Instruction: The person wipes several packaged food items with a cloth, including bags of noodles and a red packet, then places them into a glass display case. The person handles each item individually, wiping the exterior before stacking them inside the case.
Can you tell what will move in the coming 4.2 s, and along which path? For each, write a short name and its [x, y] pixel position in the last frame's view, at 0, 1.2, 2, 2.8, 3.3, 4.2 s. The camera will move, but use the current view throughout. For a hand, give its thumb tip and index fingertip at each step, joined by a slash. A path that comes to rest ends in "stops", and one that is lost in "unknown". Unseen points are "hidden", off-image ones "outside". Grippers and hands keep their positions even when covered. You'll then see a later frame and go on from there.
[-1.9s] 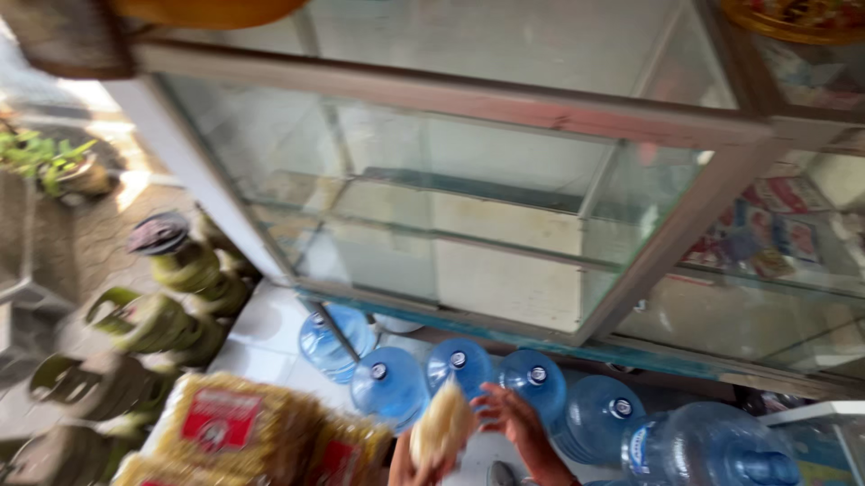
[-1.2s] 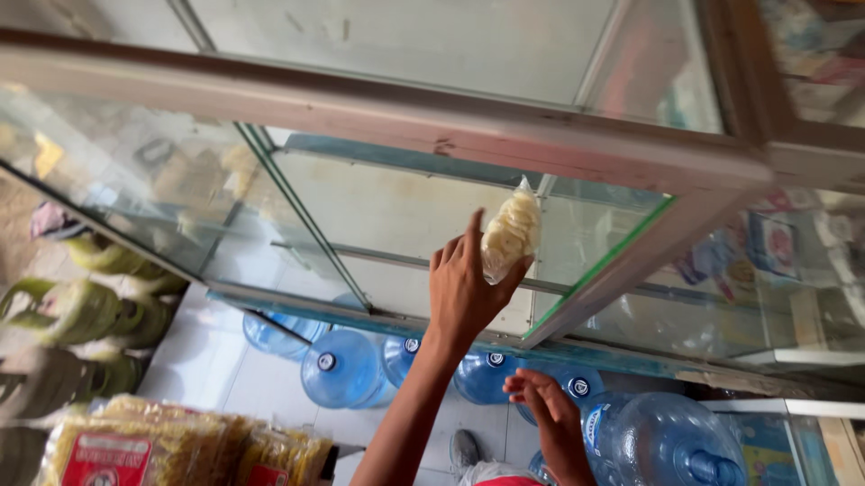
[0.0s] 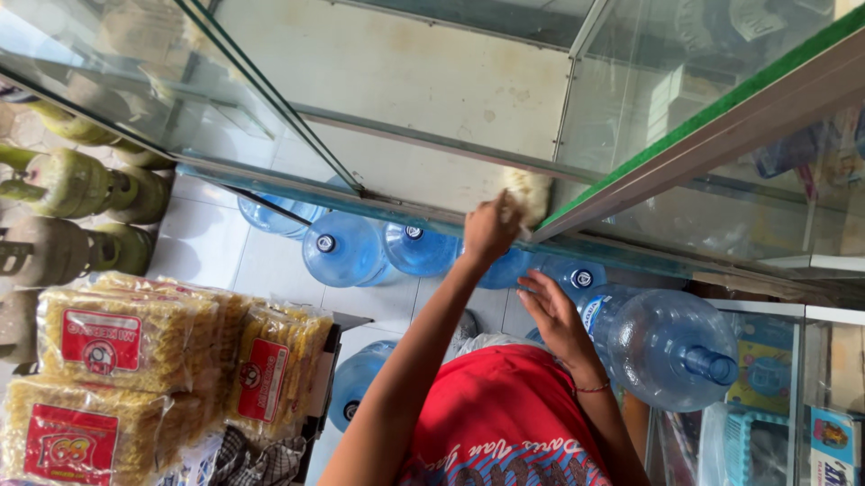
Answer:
clear bag of pale crackers: [527, 196] [510, 170] stops
black and white checkered cloth: [257, 460] [257, 460] [268, 432] [355, 379] [257, 415] [221, 387]
left hand: [517, 207]/[505, 186] outside outside outside outside outside/[120, 463]
right hand: [523, 295]/[525, 271] outside/[209, 470] outside [279, 447]/[281, 429] outside outside/[94, 475]

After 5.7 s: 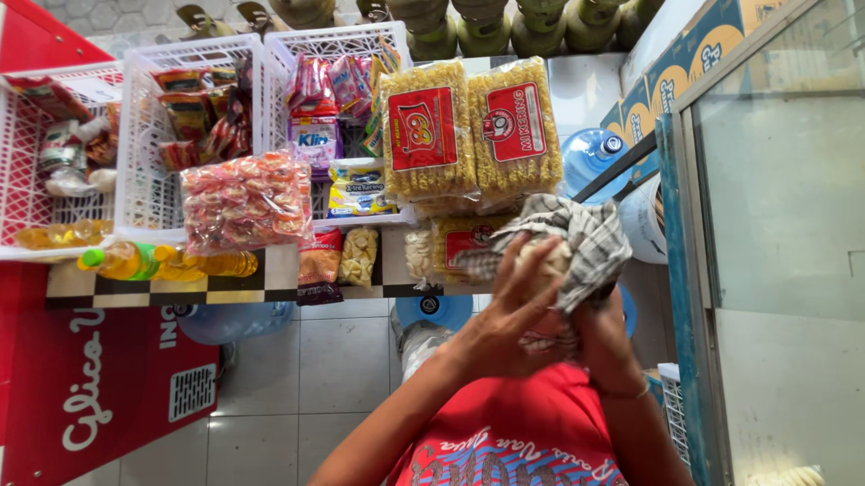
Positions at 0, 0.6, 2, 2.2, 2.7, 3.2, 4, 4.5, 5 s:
clear bag of pale crackers: [543, 277] [515, 269] [501, 262] [528, 261] [497, 290] [489, 276] [475, 251] [485, 248] [559, 274]
black and white checkered cloth: [574, 250] [561, 243] [559, 268] [570, 254] [571, 282] [526, 283] [512, 284] [522, 270] [526, 281]
left hand: [563, 347]/[562, 273] [536, 291]/[508, 235] [486, 274]/[496, 233] [487, 313]/[503, 249] [502, 300]/[502, 258] [510, 307]/[501, 266] [478, 266]/[470, 224] [483, 267]/[476, 225] [561, 318]/[508, 243]
right hand: [570, 281]/[569, 246] [579, 280]/[585, 236] [541, 324]/[553, 290] [532, 301]/[540, 259] [549, 301]/[560, 290] [532, 320]/[532, 282] [492, 345]/[498, 298] [510, 329]/[517, 295] [587, 295]/[580, 260]

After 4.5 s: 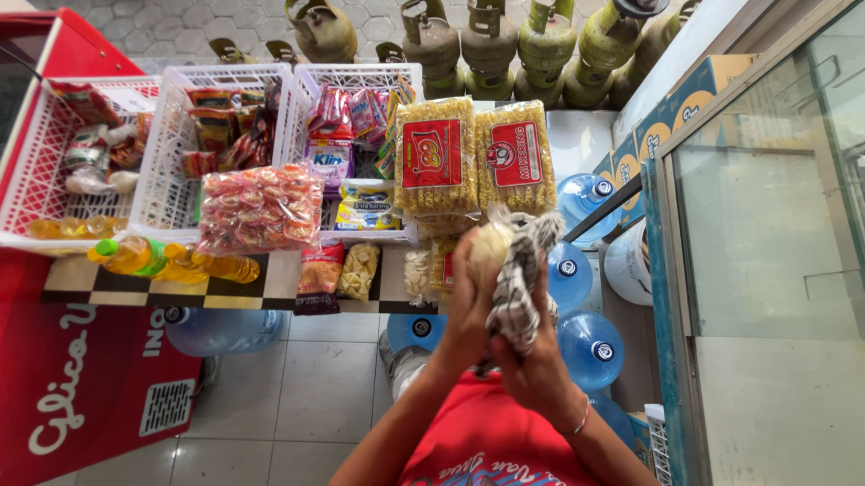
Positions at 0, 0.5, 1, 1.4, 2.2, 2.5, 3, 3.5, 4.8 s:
clear bag of pale crackers: [489, 252] [557, 281] [486, 272] [490, 266] [500, 252] [529, 280] [516, 282] [507, 282] [480, 251]
black and white checkered cloth: [522, 277] [523, 290] [635, 280] [536, 275] [525, 310] [578, 288] [571, 253] [557, 254] [551, 288]
left hand: [487, 269]/[481, 232] [559, 317]/[515, 244] [489, 276]/[482, 248] [515, 282]/[512, 249] [496, 266]/[484, 225] [537, 298]/[519, 250] [525, 298]/[508, 254] [501, 287]/[493, 251] [467, 257]/[458, 218]
right hand: [508, 332]/[516, 300] [580, 305]/[574, 274] [661, 291]/[682, 265] [545, 289]/[556, 250] [521, 332]/[521, 293] [561, 304]/[566, 272] [560, 272]/[570, 261] [557, 268]/[561, 243] [560, 309]/[569, 278]

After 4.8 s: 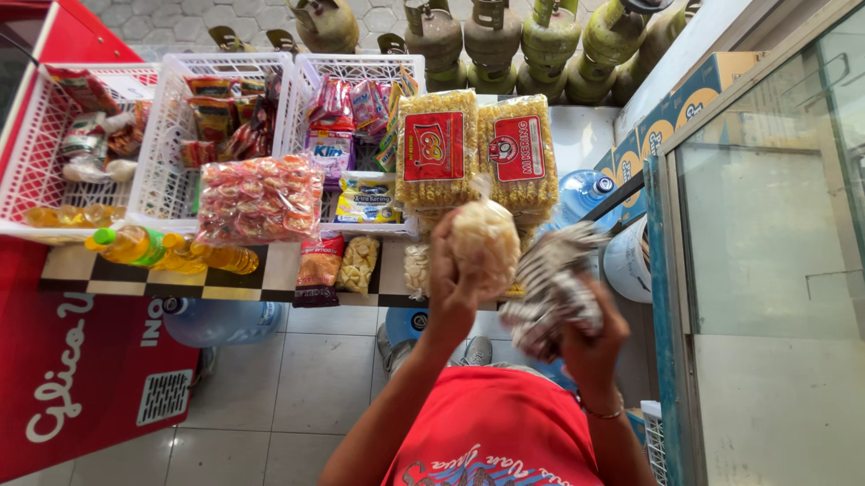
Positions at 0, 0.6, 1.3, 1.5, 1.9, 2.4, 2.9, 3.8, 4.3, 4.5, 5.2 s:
clear bag of pale crackers: [484, 247] [548, 265] [496, 267] [484, 254] [480, 253] [549, 290] [479, 284] [517, 296] [527, 273] [522, 277] [482, 228]
black and white checkered cloth: [554, 286] [590, 275] [611, 268] [517, 265] [551, 273] [556, 308] [596, 281] [536, 272] [561, 295] [574, 291] [510, 265]
left hand: [471, 253]/[462, 213] [533, 327]/[506, 241] [505, 290]/[502, 262] [484, 262]/[499, 242] [477, 263]/[473, 233] [526, 312]/[499, 256] [489, 292]/[479, 270] [512, 300]/[505, 268] [538, 290]/[515, 242] [527, 287]/[530, 260] [487, 243]/[498, 235]
right hand: [563, 307]/[574, 276] [566, 293]/[570, 258] [589, 282]/[615, 258] [506, 314]/[520, 261] [559, 286]/[557, 280] [568, 306]/[560, 282] [595, 299]/[605, 291] [540, 287]/[526, 275] [529, 309]/[540, 287] [545, 304]/[560, 288] [502, 312]/[511, 270]

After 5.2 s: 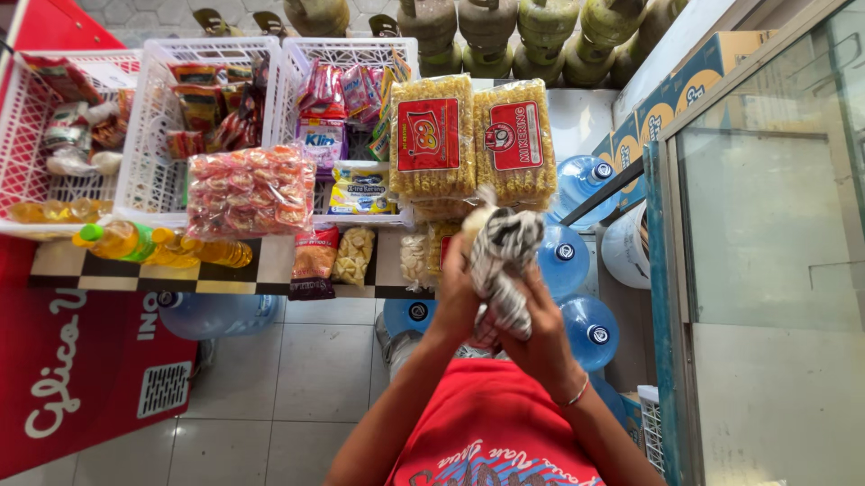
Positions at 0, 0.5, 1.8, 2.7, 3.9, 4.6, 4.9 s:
clear bag of pale crackers: [477, 229] [509, 260] [407, 218] [340, 239] [314, 231] [293, 227] [269, 229]
black and white checkered cloth: [506, 267] [557, 269] [393, 232] [334, 208] [271, 212] [244, 189] [324, 229]
left hand: [482, 246]/[493, 236] [520, 276]/[514, 247] [401, 229]/[408, 214] [305, 216]/[346, 214] [312, 241]/[326, 208] [288, 233]/[317, 215] [252, 228]/[282, 199]
right hand: [498, 315]/[506, 273] [550, 288]/[554, 272] [422, 297]/[421, 262] [405, 249]/[421, 237] [332, 273]/[346, 259] [322, 253]/[321, 241] [380, 258]/[374, 259]

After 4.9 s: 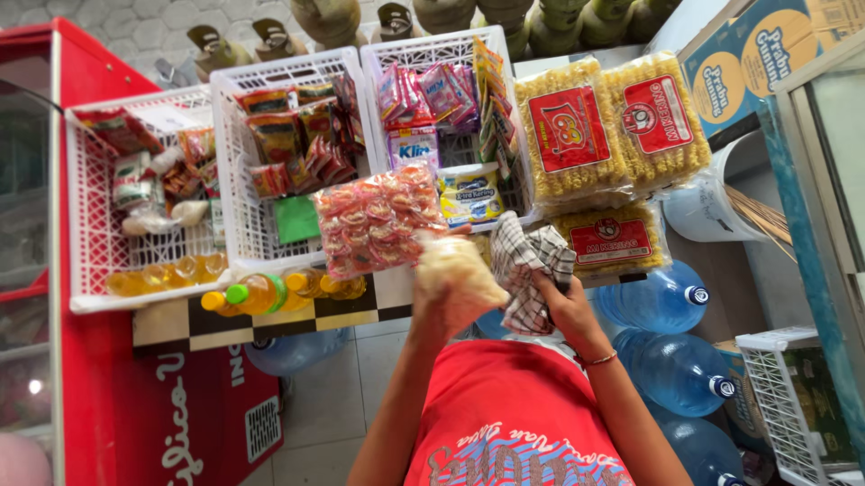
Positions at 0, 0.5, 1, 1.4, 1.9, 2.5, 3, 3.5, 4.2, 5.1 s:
clear bag of pale crackers: [458, 277] [477, 284] [408, 290] [428, 302] [537, 285] outside outside outside outside hidden
black and white checkered cloth: [530, 270] [539, 282] [484, 272] [450, 261] [456, 268] [465, 278] [465, 278] [465, 278] [465, 278] [461, 302]
left hand: [451, 282]/[454, 239] [467, 279]/[470, 246] [381, 284]/[401, 260] [409, 295]/[422, 274] [503, 266]/[518, 254] outside outside outside [620, 310]/[610, 296] [414, 292]/[418, 291]
right hand: [534, 276]/[522, 277] [535, 291]/[536, 268] [506, 267]/[505, 254] [450, 270]/[453, 246] [493, 300]/[496, 273] [850, 448]/[861, 432] outside outside [690, 325]/[682, 324] [497, 311]/[486, 286]

